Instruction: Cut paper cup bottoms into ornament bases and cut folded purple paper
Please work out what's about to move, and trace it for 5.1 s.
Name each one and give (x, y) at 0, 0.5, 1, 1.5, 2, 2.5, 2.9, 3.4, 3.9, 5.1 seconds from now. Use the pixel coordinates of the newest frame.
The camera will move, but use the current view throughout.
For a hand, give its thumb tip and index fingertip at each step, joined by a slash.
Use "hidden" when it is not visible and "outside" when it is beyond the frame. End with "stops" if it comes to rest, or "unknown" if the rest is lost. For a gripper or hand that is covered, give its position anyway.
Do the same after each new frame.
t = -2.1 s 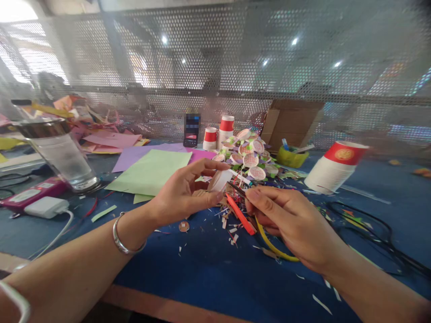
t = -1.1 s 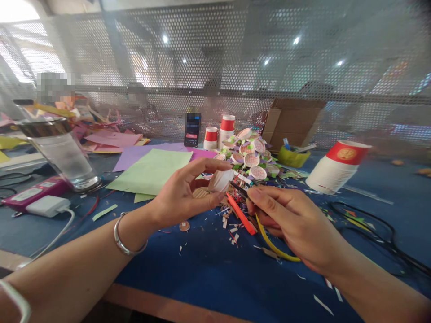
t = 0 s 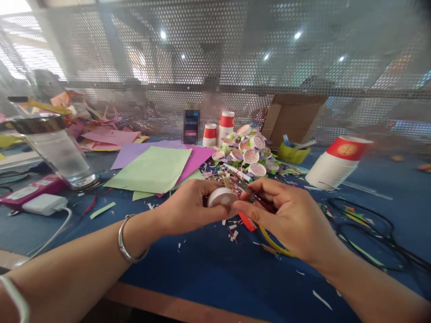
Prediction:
white paper cup bottom: (223, 199) (225, 218) (221, 220) (223, 210) (222, 202) (226, 200) (227, 203) (226, 203) (226, 207) (224, 208)
left hand: (231, 211)/(230, 211) (233, 225)/(231, 225) (241, 220)/(236, 221) (244, 202)/(232, 204) (235, 193)/(230, 195) (237, 202)/(232, 202) (240, 205)/(235, 207) (239, 205)/(239, 204) (242, 207)/(240, 207) (243, 206)/(226, 210)
right hand: (231, 208)/(241, 203) (231, 207)/(240, 215) (231, 206)/(240, 217) (243, 192)/(246, 206) (237, 201)/(246, 218) (240, 204)/(252, 221) (240, 209)/(257, 225) (242, 204)/(259, 226) stops

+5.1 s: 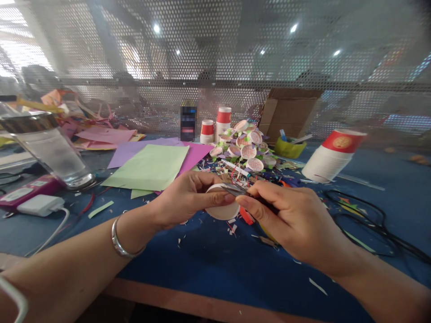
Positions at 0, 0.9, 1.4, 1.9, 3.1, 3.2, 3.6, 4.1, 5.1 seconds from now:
white paper cup bottom: (222, 202) (222, 205) (221, 202) (223, 205) (229, 196) (230, 197) (230, 200) (222, 187) (228, 183)
left hand: (241, 199)/(225, 204) (238, 201)/(233, 204) (239, 201)/(231, 205) (239, 203)/(224, 208) (237, 188)/(234, 195) (236, 184)/(236, 194) (237, 190)/(236, 191) (237, 210)/(230, 175) (238, 205)/(230, 170)
right hand: (238, 198)/(258, 219) (237, 201)/(253, 220) (236, 199)/(253, 219) (234, 201)/(254, 219) (235, 191)/(244, 199) (236, 190)/(244, 198) (237, 190)/(241, 200) (248, 180)/(249, 195) (237, 186)/(239, 192)

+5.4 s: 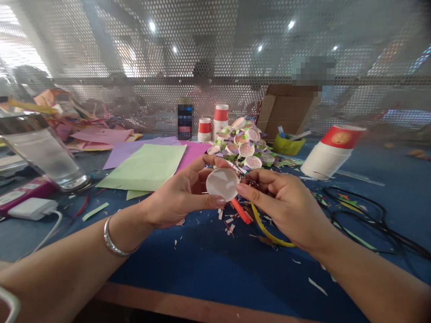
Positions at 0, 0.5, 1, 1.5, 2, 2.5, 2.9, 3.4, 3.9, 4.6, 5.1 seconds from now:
white paper cup bottom: (223, 184) (221, 192) (217, 185) (209, 177) (211, 179) (207, 182) (206, 182) (205, 182) (205, 184) (208, 188) (206, 191)
left hand: (230, 203)/(227, 171) (218, 175)/(223, 175) (218, 169)/(228, 170) (214, 163)/(219, 162) (218, 167)/(223, 164) (215, 166)/(222, 165) (209, 163)/(218, 165) (211, 164)/(218, 166) (215, 168)/(220, 170) (223, 174)/(225, 175) (220, 175)/(226, 176)
right hand: (235, 186)/(234, 191) (235, 187)/(238, 193) (241, 178)/(239, 194) (233, 185)/(243, 203) (233, 186)/(248, 207) (232, 192)/(248, 213) (229, 190)/(252, 214) (231, 192)/(250, 213) (231, 190)/(251, 210) (232, 191)/(250, 211) (231, 193)/(252, 215)

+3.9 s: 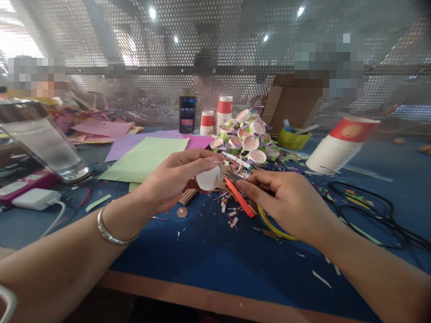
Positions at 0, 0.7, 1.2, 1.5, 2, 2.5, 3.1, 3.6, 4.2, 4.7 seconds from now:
white paper cup bottom: (209, 176) (212, 180) (210, 183) (206, 184) (209, 176) (216, 180) (211, 178) (212, 182) (211, 182) (207, 174)
left hand: (220, 160)/(224, 162) (228, 166)/(230, 167) (225, 167)/(230, 168) (217, 166)/(226, 170) (216, 160)/(226, 164) (219, 160)/(230, 166) (225, 162)/(226, 169) (229, 168)/(231, 175) (225, 164)/(233, 169) (212, 157)/(223, 165)
right hand: (236, 183)/(256, 203) (237, 183)/(254, 204) (236, 185)/(257, 207) (235, 189)/(259, 212) (235, 181)/(259, 200) (236, 179)/(242, 191) (234, 184)/(252, 200) (234, 185)/(251, 203) (236, 185)/(252, 203) (244, 172)/(254, 194)

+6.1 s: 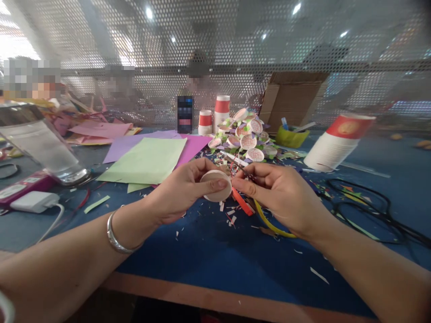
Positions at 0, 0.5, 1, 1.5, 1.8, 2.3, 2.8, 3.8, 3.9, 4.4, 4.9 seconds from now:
left hand: (233, 181)/(222, 179) (235, 188)/(223, 186) (230, 177)/(216, 174) (226, 172)/(214, 173) (229, 177)/(216, 178) (232, 181)/(217, 180) (226, 177)/(214, 177) (221, 168)/(218, 170) (222, 170)/(219, 170) (226, 177)/(220, 173) (224, 180)/(219, 178)
right hand: (229, 184)/(233, 188) (227, 191)/(236, 197) (234, 179)/(237, 186) (230, 184)/(234, 193) (230, 187)/(247, 202) (234, 186)/(253, 206) (232, 184)/(251, 204) (238, 182)/(253, 201) (237, 182)/(253, 200) (238, 185)/(249, 197) (238, 187)/(252, 198)

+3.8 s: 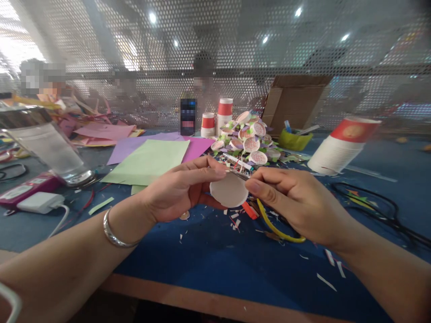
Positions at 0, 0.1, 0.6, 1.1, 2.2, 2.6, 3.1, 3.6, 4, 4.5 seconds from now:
white paper cup bottom: (229, 189) (229, 189) (229, 185) (228, 193) (230, 196) (231, 198) (227, 197) stops
left hand: (227, 171)/(223, 174) (228, 174)/(225, 173) (232, 181)/(226, 176) (230, 184)/(225, 182) (227, 188)/(222, 185) (231, 190)/(223, 186) (230, 189)/(224, 186) (233, 189)/(225, 188) (232, 188)/(225, 188) (233, 191)/(227, 190)
right hand: (244, 186)/(259, 205) (243, 186)/(258, 204) (244, 188)/(254, 200) (244, 191)/(258, 202) (242, 192)/(258, 206) (242, 195)/(261, 209) (238, 192)/(259, 208) stops

